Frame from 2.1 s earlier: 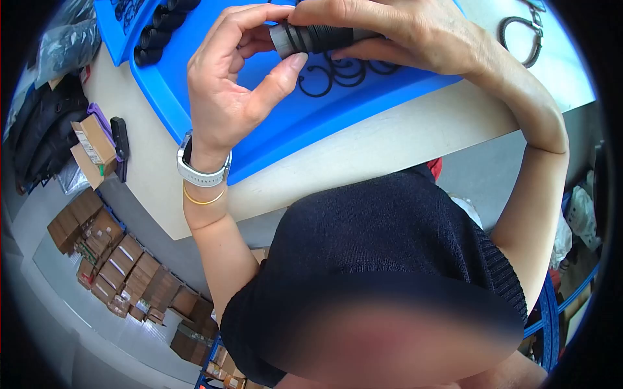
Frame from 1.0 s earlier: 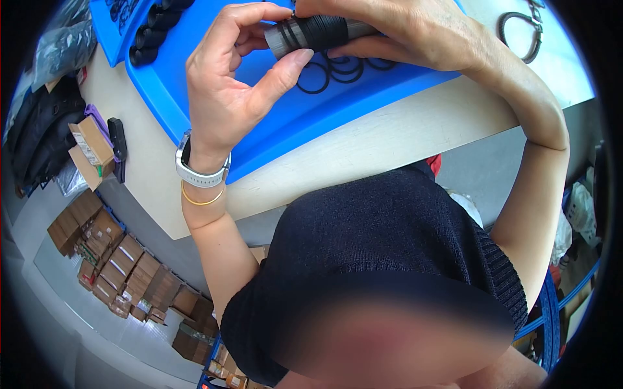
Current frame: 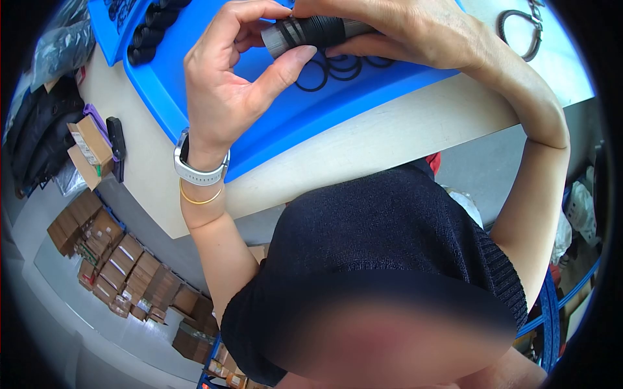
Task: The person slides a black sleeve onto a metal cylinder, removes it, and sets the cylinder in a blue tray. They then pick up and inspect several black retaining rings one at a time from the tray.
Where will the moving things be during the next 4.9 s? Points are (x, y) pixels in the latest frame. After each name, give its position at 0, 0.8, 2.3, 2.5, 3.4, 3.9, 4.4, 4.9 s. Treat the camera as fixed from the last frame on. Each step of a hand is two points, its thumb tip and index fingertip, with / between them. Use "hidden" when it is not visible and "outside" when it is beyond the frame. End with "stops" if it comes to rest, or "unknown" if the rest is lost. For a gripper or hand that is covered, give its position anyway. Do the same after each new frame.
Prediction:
left hand: (295, 54)/(276, 8) (292, 53)/(281, 8) (292, 52)/(280, 7) (293, 53)/(280, 8) (296, 52)/(280, 5) (297, 53)/(286, 9) stops

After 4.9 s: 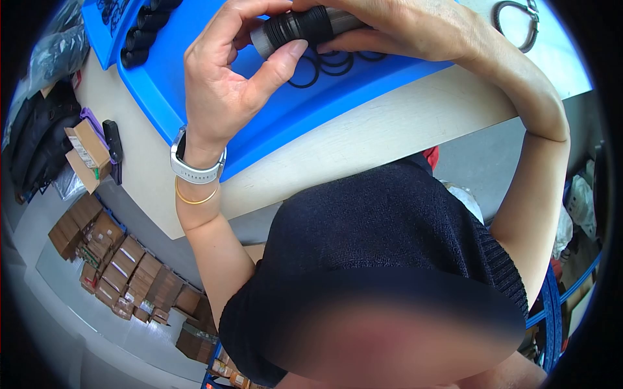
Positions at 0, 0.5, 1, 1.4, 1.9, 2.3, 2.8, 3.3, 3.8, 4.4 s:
left hand: (286, 49)/(274, 5) (289, 48)/(274, 5) (291, 48)/(276, 4) (291, 48)/(279, 6) (295, 48)/(278, 7) (295, 48)/(283, 6) stops

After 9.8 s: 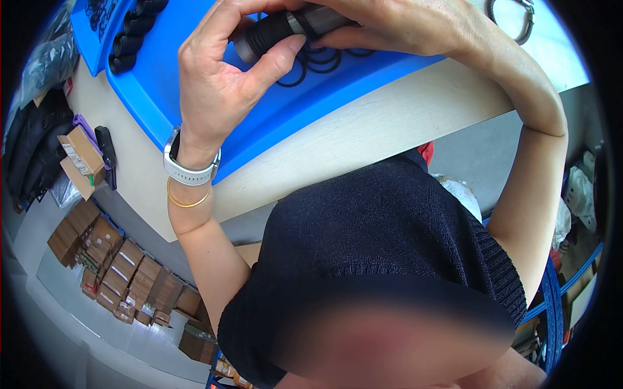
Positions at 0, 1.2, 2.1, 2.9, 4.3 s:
gray metal cylinder: (301, 23) (300, 53) (161, 50) hidden hidden
sleeve-like stack of black rings: (274, 31) (255, 70) (163, 72) (191, 10) hidden
left hand: (289, 44)/(276, 6) (292, 97)/(267, 19) (182, 88)/(150, 22) (202, 23)/outside outside
right hand: (330, 36)/(307, 2) (282, 110)/(279, 32) (181, 44)/(159, 22) unknown

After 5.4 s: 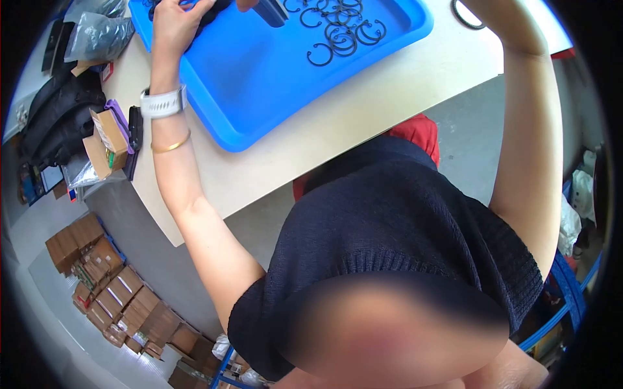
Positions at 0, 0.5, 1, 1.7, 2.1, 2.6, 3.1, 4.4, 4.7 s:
gray metal cylinder: (268, 10) (261, 11) (248, 12) (233, 15) (264, 6) outside outside stops
bunch of black retaining rings: (342, 21) (342, 21) (342, 21) (337, 42) (366, 8) (364, 2) (349, 5) (366, 11) (362, 7)
left hand: (209, 2)/outside (276, 19)/(266, 1) unknown

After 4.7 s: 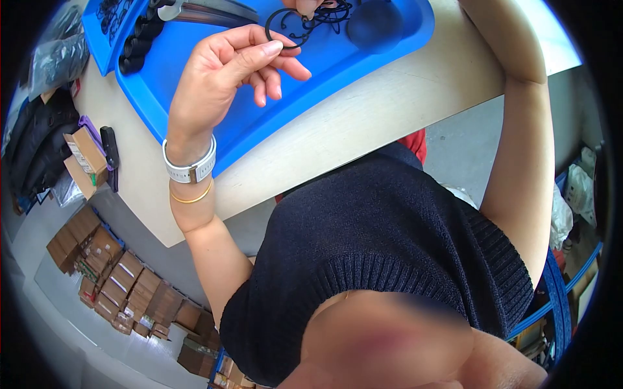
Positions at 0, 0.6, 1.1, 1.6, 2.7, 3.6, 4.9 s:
bunch of black retaining rings: (330, 12) (330, 13) outside (335, 6) (353, 8) (360, 3) outside
black retaining ring: (286, 29) (276, 30) (123, 38) (173, 2) hidden hidden hidden
black retaining ring: hidden hidden hidden hidden (297, 22) (281, 19) (161, 9)
left hand: (269, 42)/(293, 52) (285, 54)/(240, 4) (160, 44)/(87, 9) (194, 21)/outside (168, 51)/(141, 23) (250, 29)/(258, 26) (186, 11)/outside
right hand: (302, 18)/(308, 18) (294, 18)/(301, 18) (316, 26)/(314, 9) (314, 27)/(285, 10) (307, 26)/(292, 9) (311, 40)/(302, 31) (293, 15)/(283, 11)

